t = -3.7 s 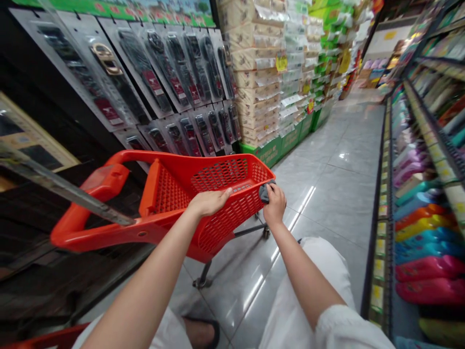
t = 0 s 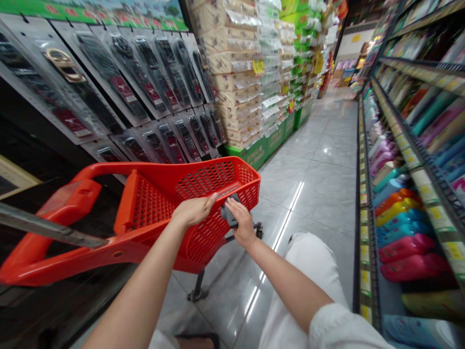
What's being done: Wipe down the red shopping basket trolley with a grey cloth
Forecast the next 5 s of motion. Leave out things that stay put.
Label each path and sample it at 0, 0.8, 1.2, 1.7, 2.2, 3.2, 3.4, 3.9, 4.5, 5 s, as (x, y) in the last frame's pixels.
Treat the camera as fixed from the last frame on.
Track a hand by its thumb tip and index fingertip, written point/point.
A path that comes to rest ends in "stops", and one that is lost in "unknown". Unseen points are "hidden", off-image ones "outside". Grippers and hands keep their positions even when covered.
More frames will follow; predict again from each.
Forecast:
red shopping basket trolley: (174, 208) (176, 207) (175, 208) (177, 206) (182, 208) (189, 208) stops
grey cloth: (230, 210) (261, 199) (262, 200) (260, 204) (259, 210) (249, 211) (255, 212) (259, 215) (258, 191) (253, 222)
left hand: (219, 196)/(211, 209) (219, 197)/(209, 212) (220, 197)/(210, 212) (221, 195)/(211, 210) (227, 195)/(217, 210) (235, 195)/(223, 211) (235, 195)/(223, 211) (236, 195)/(223, 211) (236, 194)/(224, 211) (220, 201)/(211, 209)
right hand: (233, 221)/(223, 206) (259, 197)/(259, 196) (259, 195)/(260, 195) (260, 197)/(262, 195) (259, 203)/(261, 203) (247, 220)/(244, 209) (256, 218)/(256, 209) (260, 203)/(260, 205) (256, 196)/(256, 189) (253, 215)/(255, 211)

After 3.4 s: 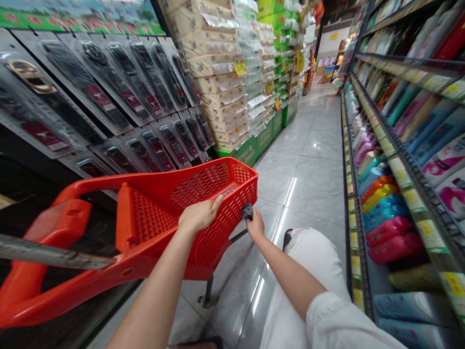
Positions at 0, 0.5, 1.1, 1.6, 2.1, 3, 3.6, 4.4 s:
grey cloth: (247, 212) (252, 215) (248, 191) (246, 222) (251, 194) (252, 207) (237, 196) (253, 189)
left hand: (223, 197)/(214, 214) (223, 197)/(214, 214) (224, 196)/(215, 214) (209, 204)/(200, 213) (196, 210)/(194, 222) (200, 207)/(197, 217) (202, 204)/(198, 214) (199, 209)/(195, 221)
right hand: (248, 217)/(248, 209) (251, 202)/(252, 204) (246, 196)/(246, 189) (246, 214)/(247, 211) (250, 187)/(251, 186) (254, 200)/(252, 196) (234, 208)/(232, 191) (250, 194)/(253, 183)

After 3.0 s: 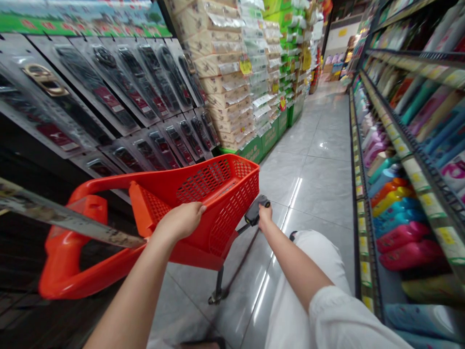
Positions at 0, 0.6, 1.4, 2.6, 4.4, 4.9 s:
grey cloth: (256, 208) (242, 196) (258, 189) hidden (217, 215) (255, 183)
left hand: (205, 207)/(202, 217) (207, 205)/(203, 214) (204, 210)/(200, 221) (207, 206)/(203, 217) (198, 186)/(208, 206) (203, 185)/(209, 206)
right hand: (259, 200)/(257, 197) (239, 209)/(237, 192) (255, 194)/(258, 184) unknown

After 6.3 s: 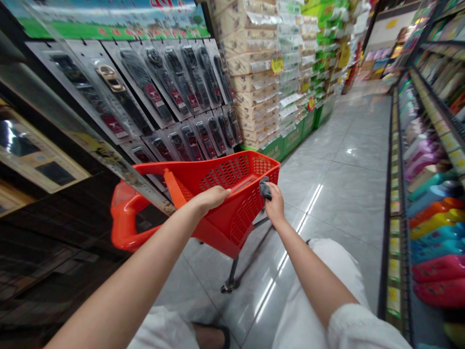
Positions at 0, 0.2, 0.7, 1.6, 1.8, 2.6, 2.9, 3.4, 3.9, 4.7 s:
red shopping basket trolley: (210, 198) (210, 199) (210, 198) (211, 197) (209, 198) (204, 202) (202, 201) (206, 195) (212, 189) (216, 187)
grey cloth: (265, 189) (259, 192) (255, 197) (252, 196) (234, 216) (225, 227) (234, 234) (249, 197) (251, 197) (254, 197)
left hand: (233, 192)/(229, 203) (229, 199)/(227, 203) (229, 199)/(230, 203) (208, 188)/(213, 195) (127, 188)/(119, 190) (137, 165)/(172, 194) (136, 163)/(171, 192) (141, 162)/(175, 190) stops
right hand: (267, 197)/(261, 182) (259, 201)/(258, 184) (258, 206)/(250, 191) (252, 207)/(249, 190) (240, 222)/(228, 205) (225, 232)/(217, 214) (238, 235)/(224, 228) (252, 206)/(247, 189) unknown

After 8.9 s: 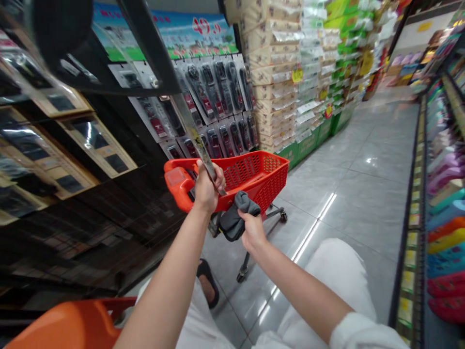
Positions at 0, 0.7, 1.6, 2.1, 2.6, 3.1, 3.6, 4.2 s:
red shopping basket trolley: (232, 185) (226, 192) (223, 193) (222, 194) (221, 192) (225, 192) stops
grey cloth: (238, 216) (229, 215) (236, 201) (230, 213) (248, 206) (263, 188) (278, 183) (240, 206)
left hand: (198, 157)/(219, 177) (192, 161)/(215, 183) (190, 162)/(219, 185) (190, 161)/(219, 184) (193, 160)/(222, 183) (194, 160)/(221, 184) (194, 160)/(221, 184) (197, 157)/(227, 178)
right hand: (237, 209)/(242, 207) (228, 212)/(233, 216) (242, 209)/(226, 194) (220, 227)/(216, 204) (246, 215)/(248, 198) (265, 195)/(256, 180) (275, 189)/(276, 178) (237, 208)/(237, 196)

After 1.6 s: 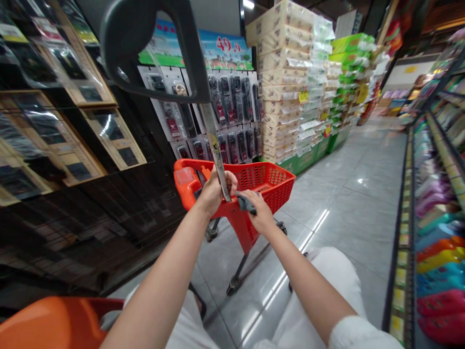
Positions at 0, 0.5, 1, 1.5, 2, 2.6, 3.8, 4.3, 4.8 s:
red shopping basket trolley: (240, 192) (239, 193) (238, 191) (241, 191) (243, 192) (241, 191) (231, 199) (228, 200) (228, 198)
grey cloth: (246, 203) (239, 213) (256, 209) (268, 194) (282, 191) (249, 208) (214, 121) (201, 106) (155, 38)
left hand: (214, 160)/(236, 184) (213, 159)/(236, 183) (216, 159)/(238, 183) (217, 159)/(239, 183) (217, 159)/(239, 184) (220, 157)/(243, 179) (216, 160)/(239, 165) (215, 160)/(238, 170) (209, 162)/(243, 174)
right hand: (250, 211)/(237, 195) (228, 226)/(227, 204) (253, 217)/(257, 201) (270, 201)/(263, 186) (279, 196)/(280, 186) (245, 210)/(246, 198) (216, 127)/(209, 107) (206, 121)/(182, 86) (166, 42)/outside

